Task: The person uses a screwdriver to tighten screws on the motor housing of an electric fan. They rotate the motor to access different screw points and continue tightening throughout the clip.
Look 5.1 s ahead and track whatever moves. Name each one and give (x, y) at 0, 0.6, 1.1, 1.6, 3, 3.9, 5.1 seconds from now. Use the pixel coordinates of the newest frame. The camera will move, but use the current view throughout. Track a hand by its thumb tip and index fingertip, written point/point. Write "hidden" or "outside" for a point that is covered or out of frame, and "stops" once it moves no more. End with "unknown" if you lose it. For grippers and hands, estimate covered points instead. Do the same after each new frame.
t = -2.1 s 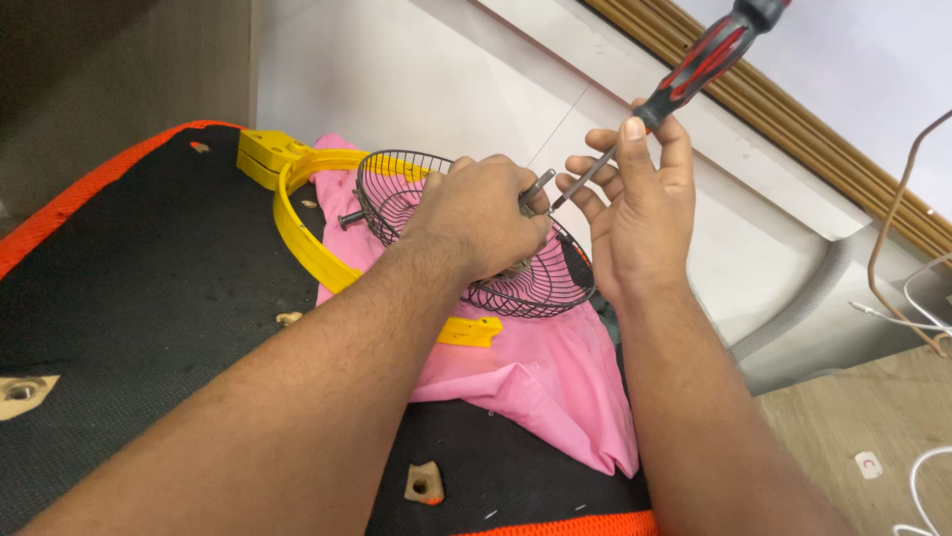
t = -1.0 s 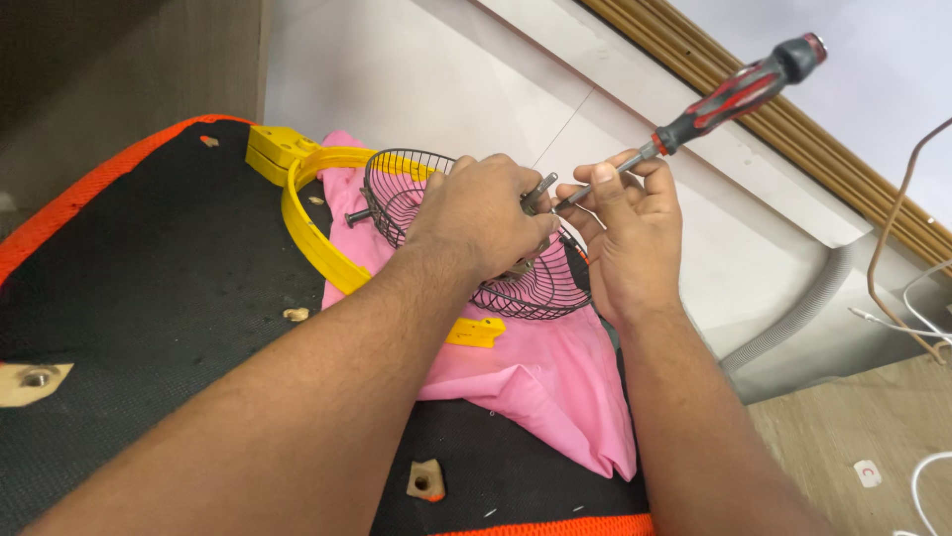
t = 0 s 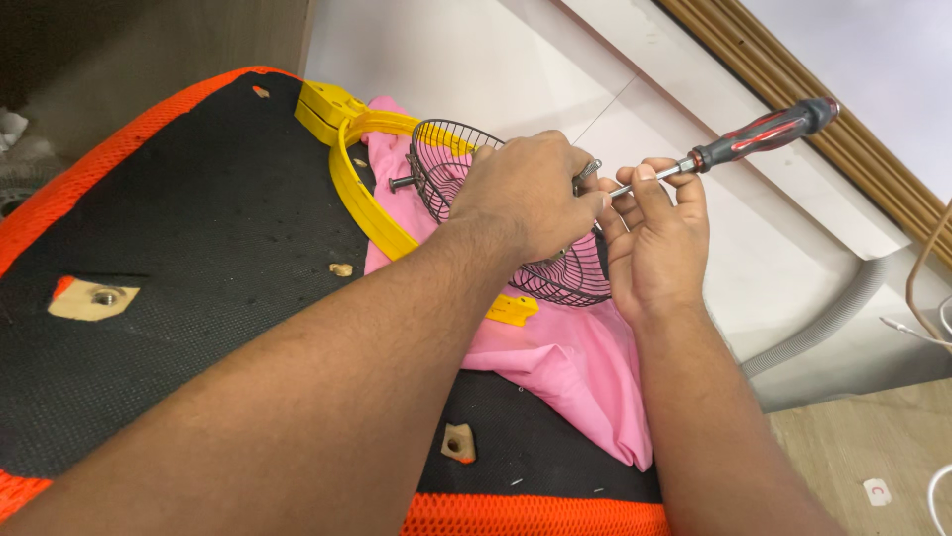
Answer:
red and black screwdriver: (714, 153) (696, 149) (693, 155) (689, 158) (730, 131) (730, 108) (737, 94)
left hand: (596, 201)/(580, 199) (592, 185)/(576, 179) (600, 182)/(569, 189) (601, 207)/(569, 189) (602, 204)/(578, 195) (605, 196)/(576, 185) (609, 190)/(586, 180)
right hand: (646, 171)/(656, 166) (623, 179)/(631, 173) (624, 183)/(630, 179) (623, 185)/(627, 180) (651, 158)/(663, 136) (643, 141)/(653, 143) (761, 111)/(723, 54)

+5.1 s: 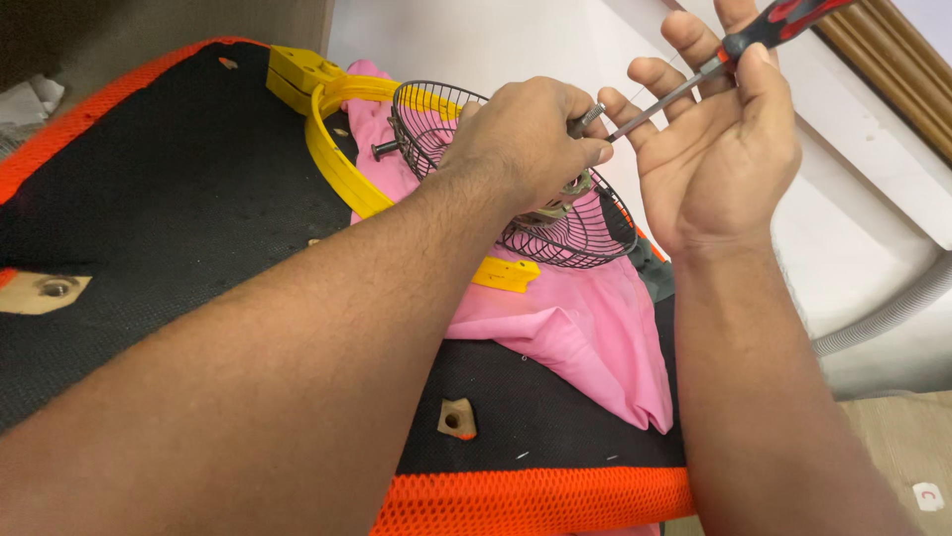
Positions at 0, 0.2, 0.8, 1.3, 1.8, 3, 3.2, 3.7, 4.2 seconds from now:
left hand: (608, 155)/(585, 146) (598, 157)/(579, 150) (591, 156)/(579, 162) (592, 158)/(578, 166) (584, 156)/(578, 164) (585, 163)/(582, 168) (592, 172)/(578, 176) (587, 171)/(581, 174) (597, 176)/(577, 174)
right hand: (764, 60)/(724, 2) (737, 44)/(707, 16) (732, 54)/(697, 32) (721, 54)/(702, 39) (687, 53)/(696, 52) outside/(696, 54) (763, 19)/(700, 74) (740, 25)/(685, 55) (731, 25)/(681, 49)

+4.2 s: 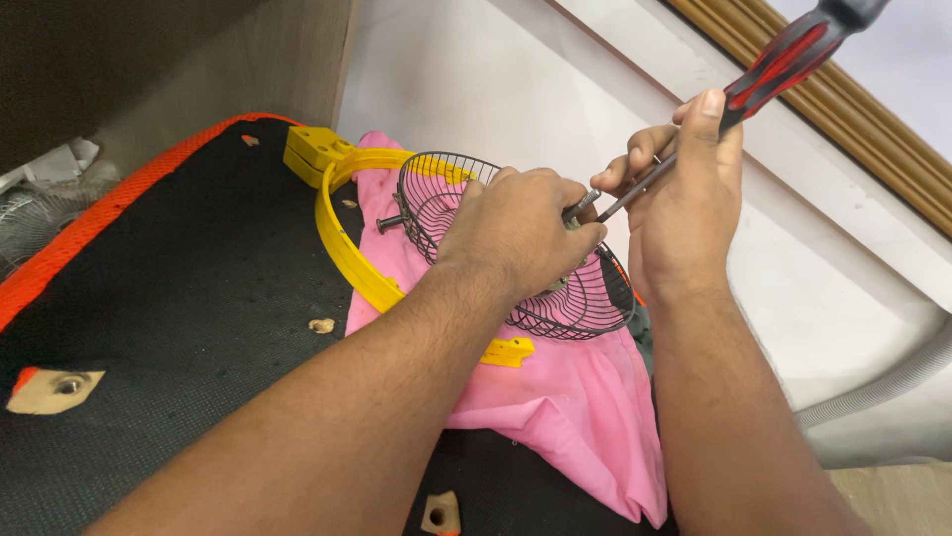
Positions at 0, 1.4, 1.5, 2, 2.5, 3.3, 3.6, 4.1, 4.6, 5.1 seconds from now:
red and black screwdriver: (732, 107) (712, 97) (713, 94) (700, 105) (731, 147) (707, 134) (701, 131) (709, 134) (720, 183) (696, 176)
metal fan motor: (550, 261) (547, 254) (547, 253) (542, 254) (542, 256) (538, 256) (537, 254) (538, 250) (537, 243) (516, 230)
left hand: (597, 235)/(578, 230) (587, 222)/(580, 223) (586, 223)/(575, 224) (573, 217)/(567, 226) (592, 226)/(575, 224) (571, 220)/(554, 222) (568, 223)/(551, 232) (569, 213)/(552, 213) (566, 203)/(549, 204) (512, 156)/(498, 161)
right hand: (726, 96)/(678, 114) (687, 109)/(708, 83) (706, 108)/(694, 82) (684, 128)/(669, 110) (683, 142)/(682, 133) (616, 178)/(615, 171) (613, 174)/(611, 176) (603, 185)/(615, 172) (600, 188)/(608, 173) (615, 217)/(605, 185)

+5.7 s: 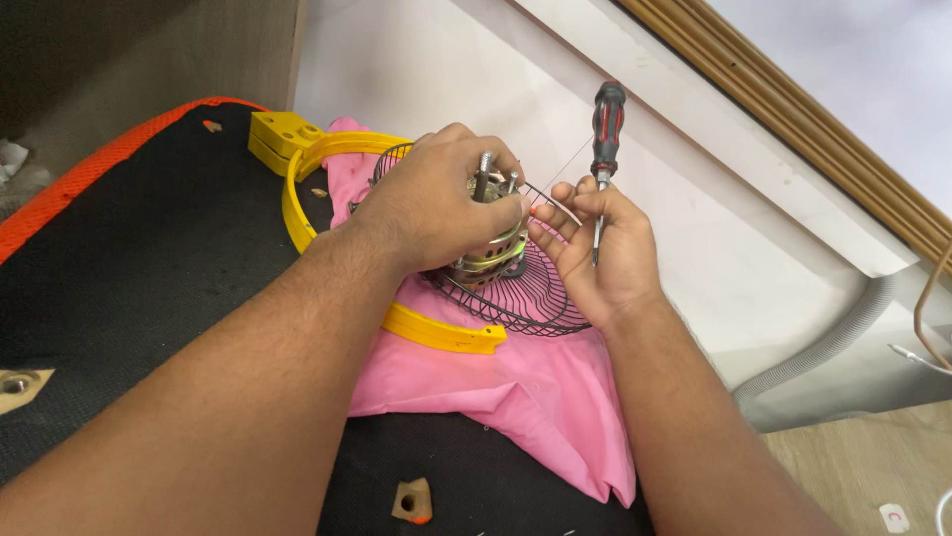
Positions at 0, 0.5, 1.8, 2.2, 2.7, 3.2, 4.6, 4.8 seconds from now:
red and black screwdriver: (604, 167) (541, 208) (526, 278) (527, 280) hidden hidden (650, 121) (637, 113)
metal fan motor: (491, 231) (482, 234) (478, 237) (477, 237) (486, 229) (477, 219) (480, 208) (479, 206)
left hand: (516, 210)/(506, 181) (511, 176)/(499, 176) (519, 162)/(481, 193) (512, 162)/(481, 186) (545, 233)/(488, 124) (500, 196)/(444, 97) (519, 224)/(456, 159) (515, 224)/(473, 140)
right hand: (584, 198)/(585, 193) (533, 223)/(515, 222) (543, 210)/(522, 200) (531, 207)/(516, 217) (534, 204)/(505, 214) (509, 246)/(508, 251) (588, 154)/(575, 148) (576, 151)/(564, 147)

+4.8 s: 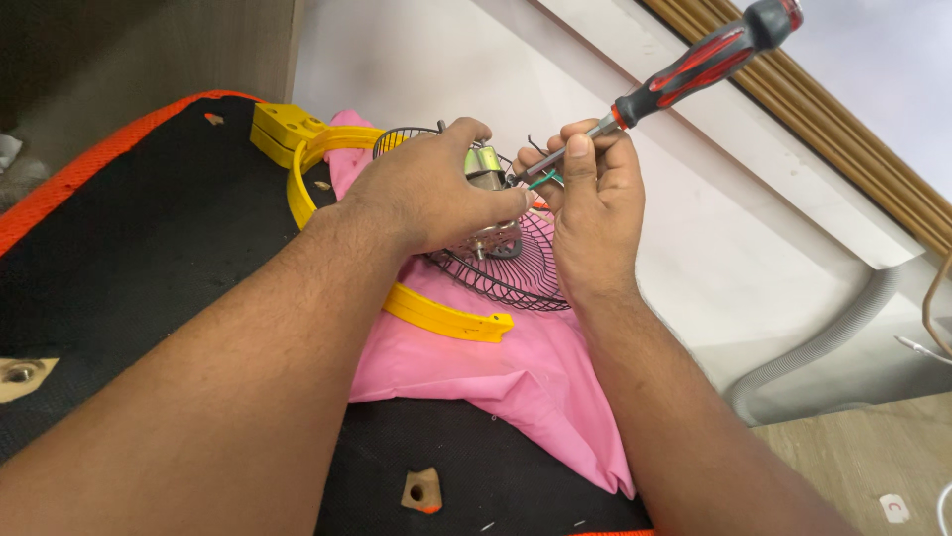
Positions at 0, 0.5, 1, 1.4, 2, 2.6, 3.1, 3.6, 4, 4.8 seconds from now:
red and black screwdriver: (643, 101) (610, 91) (594, 73) (597, 76) (722, 123) (649, 110) (611, 90) (589, 78) (601, 82) (595, 77)
left hand: (519, 214)/(476, 130) (517, 209)/(471, 135) (514, 210)/(466, 141) (515, 208)/(467, 137) (510, 204)/(467, 137) (506, 194)/(471, 131) (508, 197)/(471, 132) stops
right hand: (580, 140)/(568, 137) (555, 132)/(558, 134) (543, 137)/(531, 117) (530, 136)/(539, 128) (671, 110)/(635, 107) (579, 131)/(562, 130) (544, 122)/(550, 121) (537, 143)/(534, 123) (530, 139)/(544, 130) (533, 146)/(543, 127)

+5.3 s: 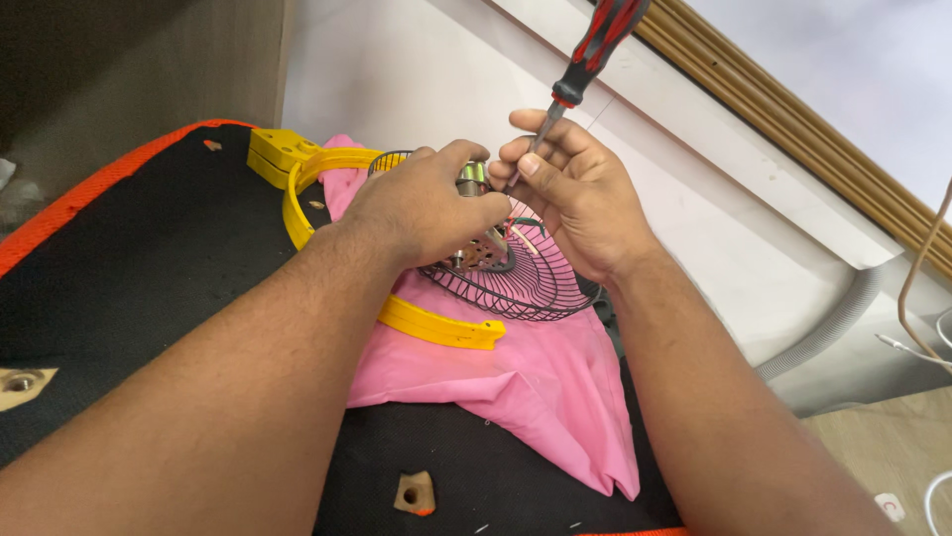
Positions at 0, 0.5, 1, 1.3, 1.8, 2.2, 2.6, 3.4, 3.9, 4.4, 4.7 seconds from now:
red and black screwdriver: (574, 82) (596, 101) (644, 110) (611, 148) (621, 148) (632, 139) (595, 147) (618, 147) (624, 119) (612, 112) (598, 104)
left hand: (505, 211)/(473, 152) (503, 213)/(473, 151) (504, 217)/(476, 146) (505, 271)/(479, 149) (507, 264)/(470, 149) (507, 263)/(470, 149) (505, 260)/(466, 148) (506, 261)/(467, 146) (500, 265)/(469, 146) stops
right hand: (528, 159)/(520, 124) (523, 165)/(529, 146) (572, 148)/(577, 136) (555, 174)/(560, 167) (569, 161)/(570, 165) (566, 160)/(569, 160) (559, 167)/(560, 169) (564, 163)/(565, 166) (545, 151)/(554, 142) (539, 155)/(548, 143) (533, 152)/(538, 143)

